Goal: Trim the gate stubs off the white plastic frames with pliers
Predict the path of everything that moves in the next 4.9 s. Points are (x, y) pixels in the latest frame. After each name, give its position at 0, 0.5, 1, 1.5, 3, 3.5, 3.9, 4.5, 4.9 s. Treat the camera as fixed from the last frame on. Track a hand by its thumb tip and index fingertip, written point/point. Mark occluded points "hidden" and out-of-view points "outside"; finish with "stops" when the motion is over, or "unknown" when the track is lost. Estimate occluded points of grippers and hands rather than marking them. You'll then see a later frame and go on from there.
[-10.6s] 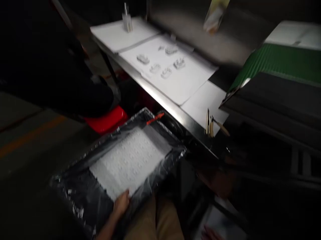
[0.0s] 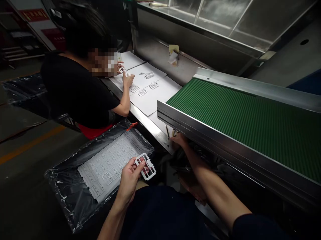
beige-handled cutting pliers: (175, 133) (179, 159) (180, 165) (178, 169) (175, 169) (176, 188) (186, 195) (189, 197) (191, 197)
white plastic frame: (145, 167) (156, 170) (162, 173) (160, 177) (160, 181) (166, 203) (171, 203) (174, 208) (175, 210)
left hand: (146, 161)/(145, 158) (155, 161)/(155, 162) (157, 166)/(159, 166) (153, 165)/(154, 167) (155, 170)/(153, 173) (163, 187)/(165, 191) (171, 189)/(172, 193) (174, 190)/(173, 197) (177, 191)/(173, 199)
right hand: (172, 135)/(174, 135) (173, 169)/(173, 168) (172, 178)/(173, 173) (170, 183)/(171, 176) (169, 182)/(170, 176) (173, 204)/(172, 194) (204, 208)/(192, 190) (206, 205)/(203, 197) (211, 201)/(207, 199)

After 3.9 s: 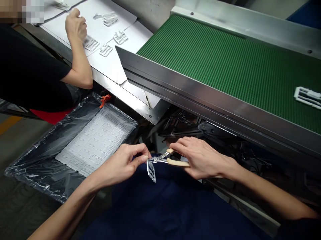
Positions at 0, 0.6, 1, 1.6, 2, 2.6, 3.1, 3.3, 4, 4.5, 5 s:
beige-handled cutting pliers: (168, 158) (169, 160) (171, 159) (175, 148) (173, 150) (174, 150) (174, 150) (174, 148) (173, 150) (172, 151) (170, 136)
white plastic frame: (151, 170) (154, 173) (156, 174) (151, 161) (153, 163) (153, 163) (153, 162) (152, 162) (150, 161) (148, 163) (155, 148)
left hand: (150, 157)/(151, 161) (153, 157)/(153, 164) (156, 158)/(154, 165) (152, 145)/(161, 145) (153, 145)/(164, 148) (153, 145)/(164, 147) (153, 144)/(163, 145) (152, 144)/(163, 146) (150, 144)/(159, 145) (148, 145)/(158, 146) (165, 153)/(160, 139)
right hand: (184, 164)/(173, 153) (186, 162)/(183, 156) (190, 158)/(186, 158) (183, 155)/(180, 145) (184, 157)/(178, 146) (183, 155)/(180, 148) (184, 153)/(180, 147) (182, 152)/(179, 147) (177, 157)/(176, 147) (176, 156)/(176, 153) (162, 148)/(164, 143)

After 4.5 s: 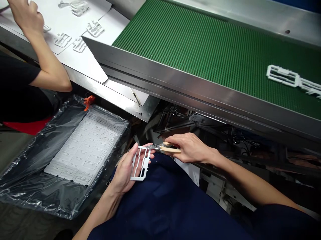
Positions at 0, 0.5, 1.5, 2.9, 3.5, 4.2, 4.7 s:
beige-handled cutting pliers: (164, 147) (160, 133) (172, 129) outside (193, 128) (192, 136) (185, 135)
white plastic frame: (140, 163) (147, 147) (155, 151) (153, 148) (137, 157) (143, 161) (142, 157)
white plastic frame: (283, 76) (283, 76) (283, 76) (306, 53) (158, 131) (160, 134) (160, 136)
left hand: (139, 145)/(150, 144) (157, 150)/(151, 137) (151, 140)/(156, 138) (169, 135)/(167, 132) (149, 135)/(147, 134) (152, 141)/(151, 141) (152, 143)/(149, 137)
right hand: (169, 152)/(168, 148) (153, 146)/(156, 140) (163, 143)/(165, 135) outside (182, 138)/(185, 135) (177, 144)/(180, 138) (172, 140)/(175, 137)

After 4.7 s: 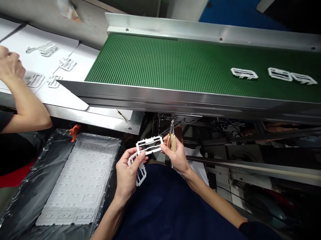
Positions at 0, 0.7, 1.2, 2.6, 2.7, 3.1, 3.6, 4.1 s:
beige-handled cutting pliers: (172, 137) (155, 142) (158, 144) (150, 153) (149, 153) (150, 154) (151, 151) (149, 162)
white plastic frame: (138, 169) (136, 162) (138, 164) (130, 170) (131, 170) (132, 168) (127, 167) (127, 171)
white plastic frame: (150, 145) (151, 155) (151, 155) (151, 163) (151, 164) (151, 167) (150, 167) (145, 181)
left hand: (144, 153)/(141, 149) (146, 156)/(145, 154) (149, 159)/(148, 155) (140, 166)/(142, 170) (140, 167)/(142, 170) (138, 165)/(138, 169) (139, 165)/(139, 163) (139, 168)/(138, 172)
right hand: (161, 145)/(164, 141) (153, 151)/(154, 146) (153, 153)/(154, 147) (154, 160)/(150, 154) (154, 160)/(150, 154) (152, 161)/(150, 156) (149, 161)/(151, 157) (145, 175)/(146, 169)

